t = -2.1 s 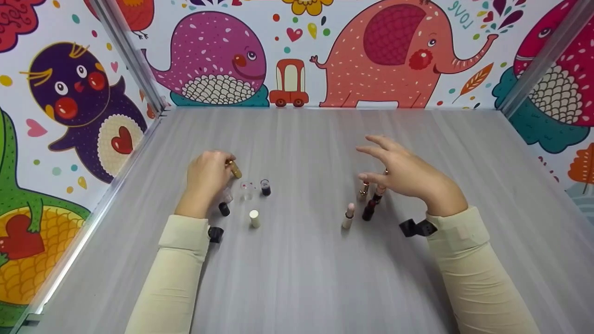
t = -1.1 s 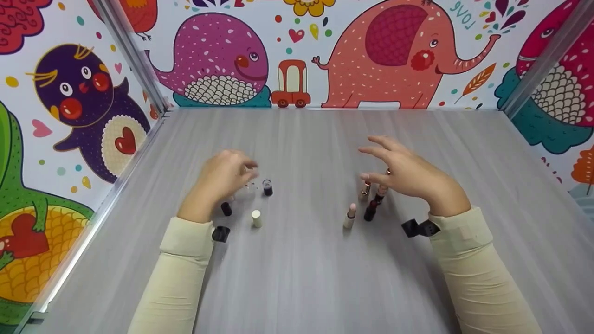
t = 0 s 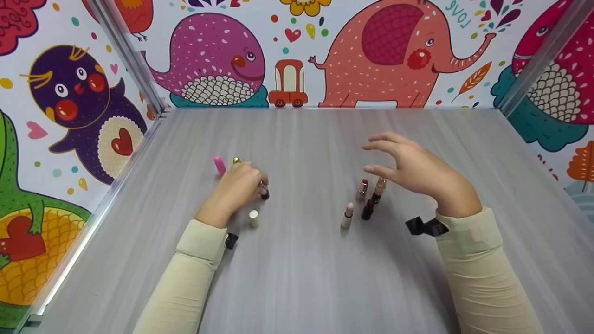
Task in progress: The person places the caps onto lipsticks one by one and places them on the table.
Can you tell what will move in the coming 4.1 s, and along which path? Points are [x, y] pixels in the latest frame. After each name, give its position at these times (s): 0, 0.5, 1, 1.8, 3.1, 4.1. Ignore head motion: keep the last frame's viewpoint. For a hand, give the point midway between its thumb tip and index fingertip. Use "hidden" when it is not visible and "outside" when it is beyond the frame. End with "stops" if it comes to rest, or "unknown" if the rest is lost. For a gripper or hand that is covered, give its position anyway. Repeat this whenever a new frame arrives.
black lipstick cap with clear top: [265, 191] [264, 191] [264, 191] [264, 191] [264, 191] [274, 164]
black lipstick with red tip: [369, 208] [369, 208] [368, 208] [367, 210] [362, 186] [359, 176]
left hand: [265, 194] [264, 194] [263, 193] [264, 193] [265, 193] [274, 169]
right hand: [365, 167] [376, 210] [369, 218] [369, 222] [363, 197] [364, 184]

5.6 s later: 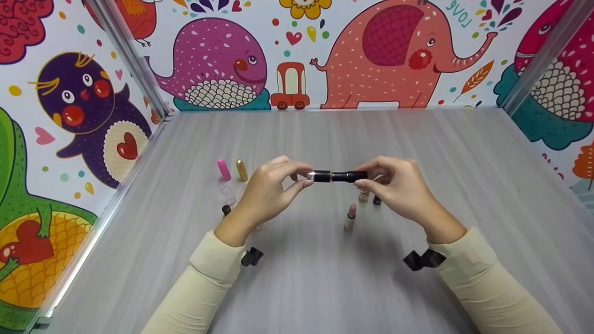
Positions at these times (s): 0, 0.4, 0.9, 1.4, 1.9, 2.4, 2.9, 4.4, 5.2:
black lipstick cap with clear top: [319, 175] [323, 179] [327, 183] [327, 184] [327, 186] [327, 187] [327, 188] [276, 146] [259, 164]
black lipstick with red tip: [351, 176] [350, 178] [349, 182] [349, 185] [349, 187] [350, 188] [350, 189] [289, 148] [263, 170]
left hand: [312, 181] [317, 185] [320, 188] [322, 189] [322, 192] [323, 194] [323, 195] [270, 148] [258, 162]
right hand: [354, 183] [352, 184] [347, 189] [347, 194] [346, 195] [347, 197] [347, 198] [376, 159] [380, 164]

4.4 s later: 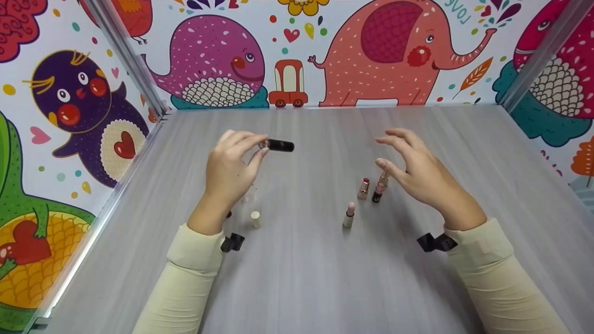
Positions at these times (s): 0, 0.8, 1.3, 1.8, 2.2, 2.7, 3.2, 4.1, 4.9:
black lipstick cap with clear top: [274, 145] [257, 163] stops
black lipstick with red tip: [287, 147] [261, 168] [262, 174] stops
left hand: [268, 146] [256, 161] [259, 165] [257, 165] [259, 165] [255, 162] [248, 183] [247, 192] [246, 192]

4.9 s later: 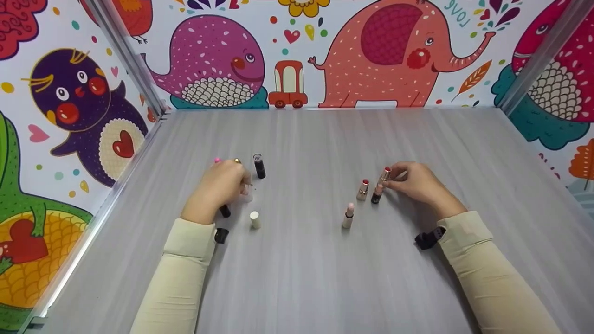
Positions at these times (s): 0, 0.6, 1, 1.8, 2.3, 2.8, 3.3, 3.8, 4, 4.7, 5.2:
clear lipstick cap: [246, 192] [246, 192] [245, 191] [245, 192] [246, 191] [246, 184] [269, 169] [295, 170] [306, 172] [319, 178] [323, 181]
rose-gold lipstick with red tip: [385, 175] [384, 176] [390, 172] [400, 157] [391, 155] [382, 157] [373, 161] [364, 168] [359, 171] [350, 180] [347, 184]
left hand: [245, 192] [247, 192] [246, 193] [246, 193] [246, 192] [252, 187] [274, 172] [298, 174] [303, 176] [314, 183] [317, 186]
right hand: [385, 184] [382, 188] [387, 183] [396, 166] [387, 165] [378, 167] [370, 170] [361, 177] [357, 180] [347, 190] [343, 194]

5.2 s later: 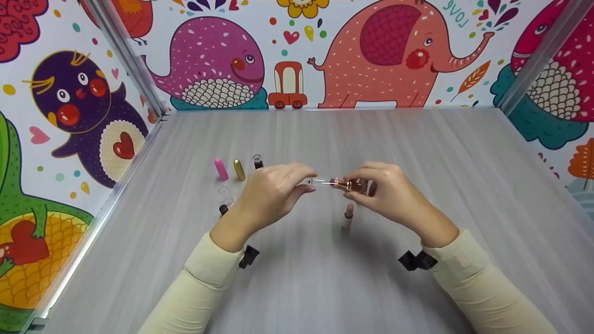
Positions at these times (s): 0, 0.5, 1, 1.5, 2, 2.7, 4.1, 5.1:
clear lipstick cap: [322, 182] [326, 187] [327, 188] [327, 188] [328, 190] [327, 188] [302, 173] [289, 178]
rose-gold lipstick with red tip: [346, 185] [341, 188] [341, 189] [340, 189] [340, 190] [339, 189] [312, 175] [297, 182]
left hand: [317, 186] [320, 190] [322, 193] [324, 194] [324, 195] [323, 192] [302, 177] [289, 181]
right hand: [343, 194] [341, 197] [341, 198] [341, 198] [341, 199] [340, 197] [358, 177] [365, 175]

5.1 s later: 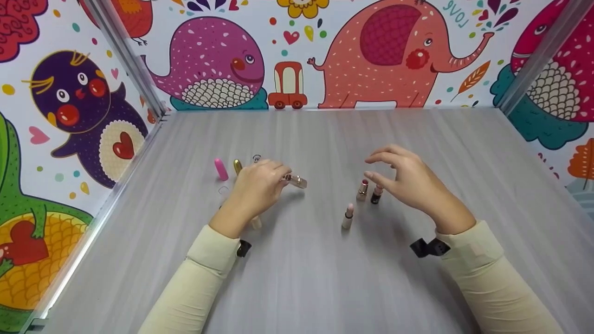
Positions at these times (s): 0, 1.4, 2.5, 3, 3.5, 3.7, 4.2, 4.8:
clear lipstick cap: [290, 178] [282, 174] [272, 168] stops
rose-gold lipstick with red tip: [297, 182] [288, 176] [274, 173] stops
left hand: [289, 181] [279, 176] [269, 167] [277, 166] [273, 165] [273, 166] [264, 161] [228, 193]

